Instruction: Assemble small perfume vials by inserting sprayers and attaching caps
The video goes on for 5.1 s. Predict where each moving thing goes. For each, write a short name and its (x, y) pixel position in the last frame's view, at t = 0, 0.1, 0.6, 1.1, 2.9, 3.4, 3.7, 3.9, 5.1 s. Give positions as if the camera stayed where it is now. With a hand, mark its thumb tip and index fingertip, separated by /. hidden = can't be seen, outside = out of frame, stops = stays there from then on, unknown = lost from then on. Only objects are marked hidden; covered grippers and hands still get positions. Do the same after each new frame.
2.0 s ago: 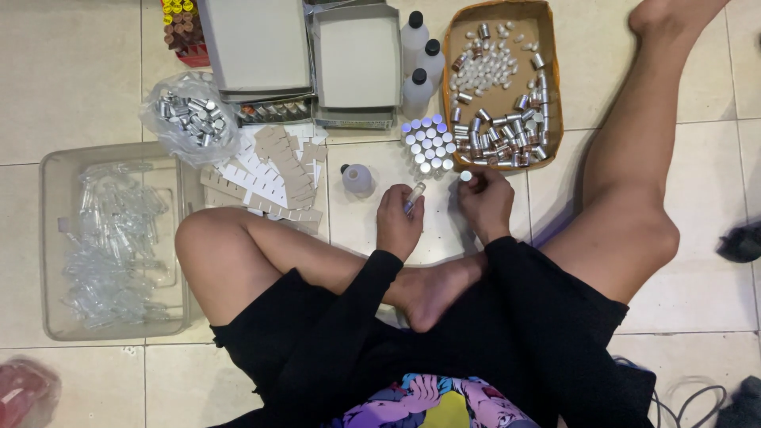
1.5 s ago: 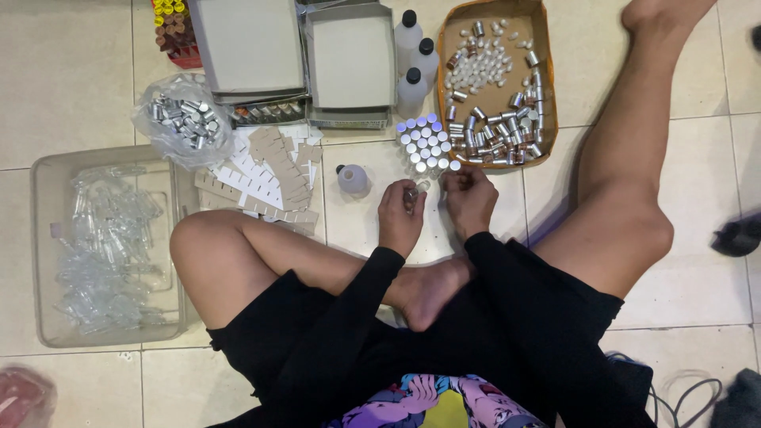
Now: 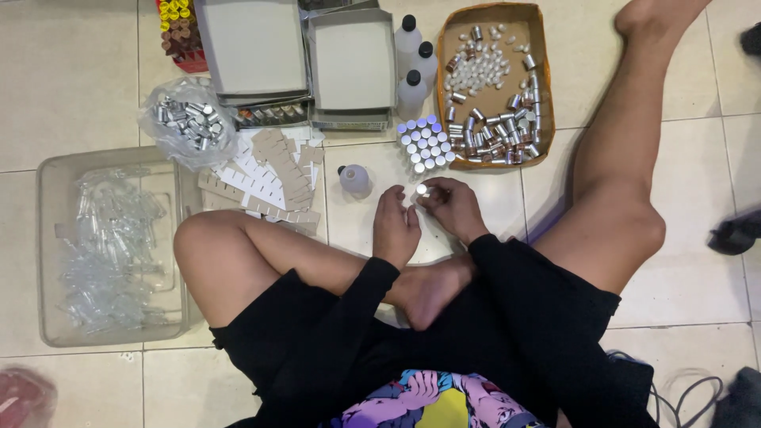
silver-capped glass vial: (420, 193) (426, 187) (452, 169) stops
silver-capped glass vial: hidden hidden (412, 220) (429, 197) (436, 173) stops
left hand: (410, 209)/(403, 190) (412, 223)/(400, 201) (412, 229)/(406, 219) (432, 212)/(418, 197) unknown
right hand: (423, 204)/(424, 186) (427, 199)/(428, 187) (450, 185)/(452, 178) (433, 210)/(429, 196) (431, 202)/(452, 195) (393, 220)/(404, 219) (329, 238)/(336, 235) (316, 233)/(325, 230) (318, 222)/(328, 221)

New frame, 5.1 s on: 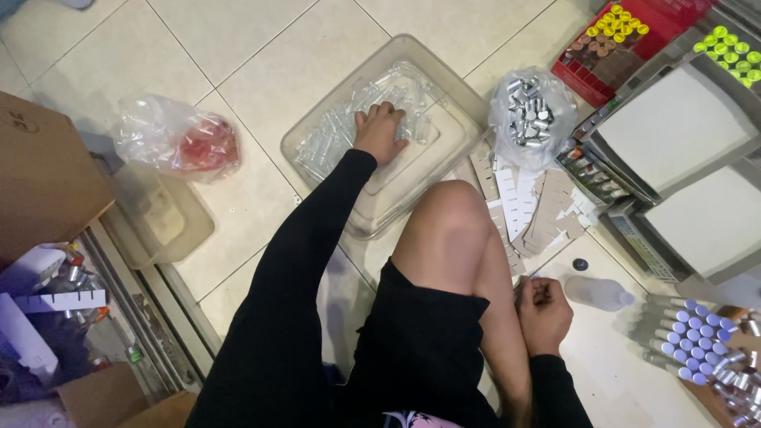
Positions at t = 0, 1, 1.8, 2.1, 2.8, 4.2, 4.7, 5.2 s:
translucent plastic bottle: (598, 292) (598, 292) (604, 300) (627, 309) outside outside outside outside
clear glass vial: hidden (516, 155) (560, 274) (566, 274) (676, 303) outside outside outside
left hand: (404, 143)/(402, 115) (503, 139)/(519, 139) (569, 260)/(571, 264) (571, 259)/(578, 265) (693, 302)/(678, 304) outside outside outside
right hand: (526, 278)/(532, 286) (557, 315)/(587, 312) (581, 294)/(607, 288) (607, 311)/(630, 302) outside outside outside outside

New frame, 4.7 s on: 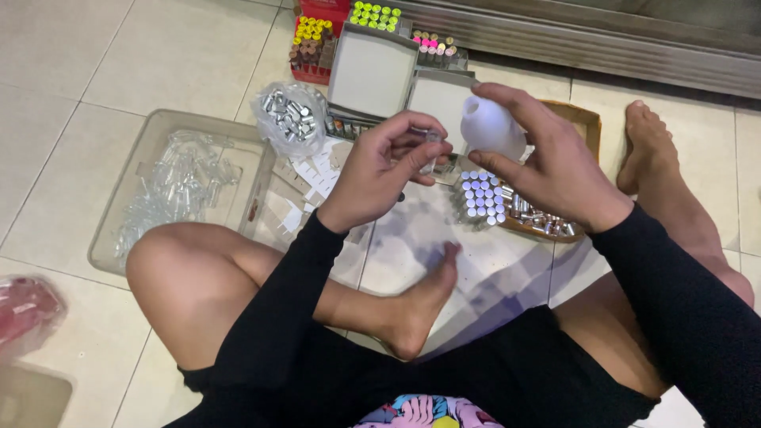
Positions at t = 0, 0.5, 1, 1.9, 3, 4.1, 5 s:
translucent plastic bottle: (492, 127) (498, 127) (474, 122) (478, 128) (467, 133) stops
left hand: (440, 147)/(442, 136) (445, 156)/(455, 144) (426, 161)/(435, 137) (421, 159)/(427, 138) (421, 163)/(427, 142) stops
right hand: (474, 160)/(475, 95) (485, 152)/(487, 85) (473, 139)/(467, 91) (471, 145)/(476, 92) (474, 145)/(461, 104) (486, 145)/(455, 105) (478, 135)/(451, 106)

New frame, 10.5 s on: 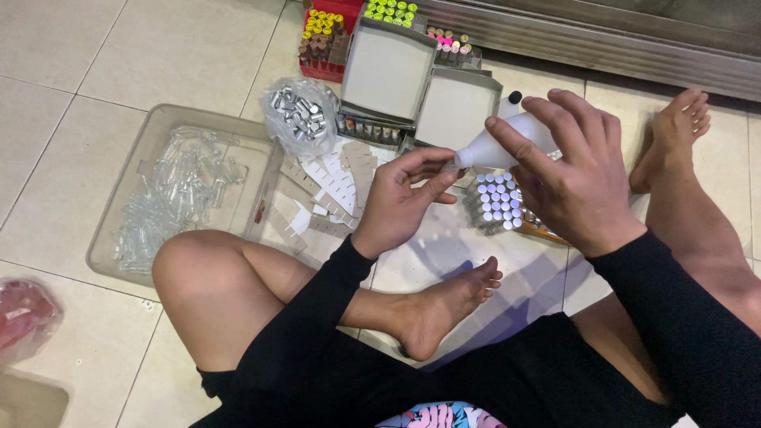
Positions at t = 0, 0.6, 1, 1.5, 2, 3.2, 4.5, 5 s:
translucent plastic bottle: (508, 141) (508, 142) (508, 142) (508, 142) (501, 145) (454, 216) (429, 224) (429, 224)
clear glass vial: (449, 169) (449, 169) (449, 170) (449, 170) (449, 171) (408, 248) (400, 215) (402, 208)
left hand: (456, 177)/(458, 157) (455, 177)/(457, 156) (455, 178)/(457, 156) (456, 179)/(458, 158) (455, 180)/(457, 155) (411, 248)/(414, 236) (407, 220)/(407, 210) (407, 205)/(407, 204)
right hand: (519, 155)/(493, 119) (520, 152)/(493, 119) (515, 153)/(494, 120) (521, 158)/(493, 121) (518, 157)/(489, 121) (453, 233)/(451, 195) (584, 169)/(578, 162) (598, 161)/(601, 163)

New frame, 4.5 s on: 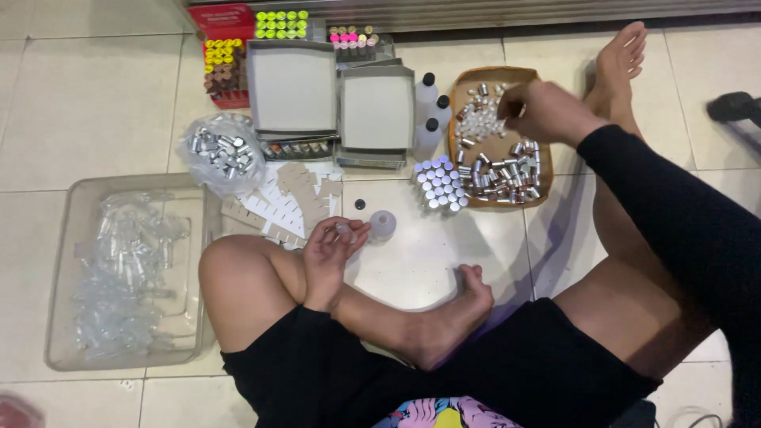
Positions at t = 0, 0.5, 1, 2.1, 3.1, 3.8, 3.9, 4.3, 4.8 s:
clear glass vial: (342, 232) (343, 224) (339, 224) (362, 212) (348, 200) (351, 199) (348, 202) (333, 196) (321, 188)
small white plastic sprayer insert: hidden hidden hidden (394, 186) (348, 198) (354, 197) (351, 201) (322, 194) (326, 183)
left hand: (350, 234)/(349, 224) (346, 220)/(348, 218) (343, 223)/(345, 219) (355, 214)/(376, 200) (332, 207)/(353, 198) (343, 202)/(358, 200) (339, 201)/(356, 199) (314, 194)/(346, 195) (320, 191)/(319, 180)
right hand: (507, 138)/(501, 131) (524, 122)/(528, 123) (522, 135)/(533, 133) (393, 194)/(393, 180) (363, 196)/(364, 197) (371, 190)/(374, 202) (369, 188)/(372, 200) (334, 194)/(346, 185) (327, 166)/(348, 191)

